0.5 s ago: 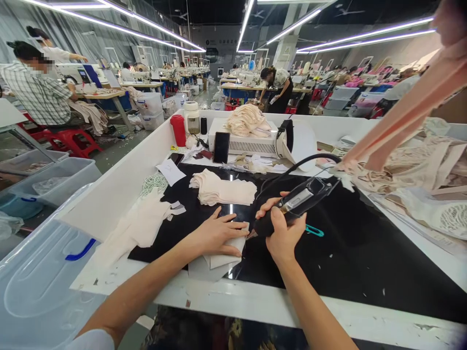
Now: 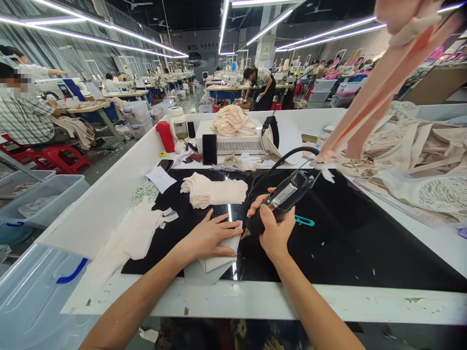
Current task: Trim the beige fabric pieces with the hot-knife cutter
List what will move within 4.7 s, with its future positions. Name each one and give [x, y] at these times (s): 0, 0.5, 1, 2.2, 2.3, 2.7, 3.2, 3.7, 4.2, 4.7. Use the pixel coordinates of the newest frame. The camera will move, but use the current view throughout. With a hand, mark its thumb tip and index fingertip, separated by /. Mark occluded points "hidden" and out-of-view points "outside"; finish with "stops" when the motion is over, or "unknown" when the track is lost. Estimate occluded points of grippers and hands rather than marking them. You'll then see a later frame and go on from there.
black hot-knife cutter: [281, 200] [280, 200] [280, 202] [281, 202] [279, 202] [273, 203] [277, 203] [270, 206] [271, 206] [287, 210]
curved beige fabric piece: [221, 253] [222, 253] [225, 252] [222, 251] [222, 251] [220, 250] [217, 248] [216, 248] [217, 248] [226, 244]
left hand: [235, 258]/[245, 234] [237, 258]/[245, 234] [238, 258]/[243, 237] [235, 258]/[242, 239] [235, 258]/[241, 239] [232, 257]/[239, 238] [230, 256]/[239, 238] [230, 256]/[238, 237] [230, 257]/[239, 234] [223, 255]/[227, 254]
right hand: [258, 204]/[270, 193] [256, 206]/[269, 195] [258, 206]/[270, 195] [257, 206]/[268, 195] [256, 208]/[267, 197] [251, 208]/[264, 198] [251, 212]/[261, 202] [246, 213]/[257, 202] [248, 214]/[257, 203] [263, 214]/[276, 201]

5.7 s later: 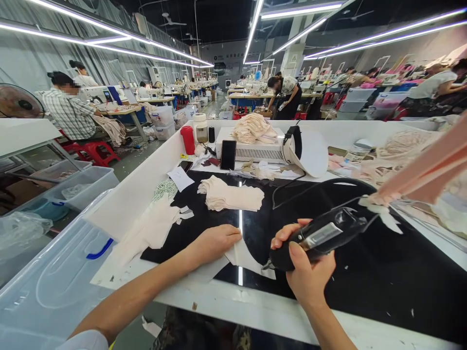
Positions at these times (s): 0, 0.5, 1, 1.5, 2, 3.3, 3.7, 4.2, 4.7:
black hot-knife cutter: [317, 237] [327, 239] [304, 204] [286, 198] [290, 200] [293, 210] [304, 212] [333, 240] [329, 239]
left hand: [231, 239]/[240, 240] [234, 242]/[243, 242] [236, 241]/[245, 246] [237, 242]/[246, 244] [234, 243]/[245, 246] [231, 243]/[241, 246] [233, 242]/[242, 244] [245, 261]/[248, 260] [242, 266]/[247, 262]
right hand: [287, 238]/[298, 226] [291, 240]/[302, 226] [277, 206]/[291, 197] [263, 199]/[277, 193] [266, 201]/[280, 195] [268, 211]/[280, 203] [275, 213]/[289, 205] [295, 239]/[309, 228] [293, 238]/[307, 228]

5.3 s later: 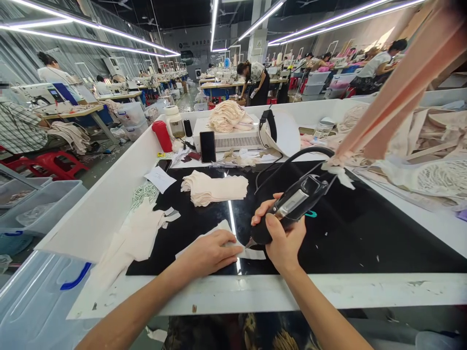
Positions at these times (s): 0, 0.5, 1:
black hot-knife cutter: [290, 206] [284, 203] [277, 199]
right hand: [264, 212]/[275, 199] [260, 208]/[271, 196] [254, 203]/[265, 193]

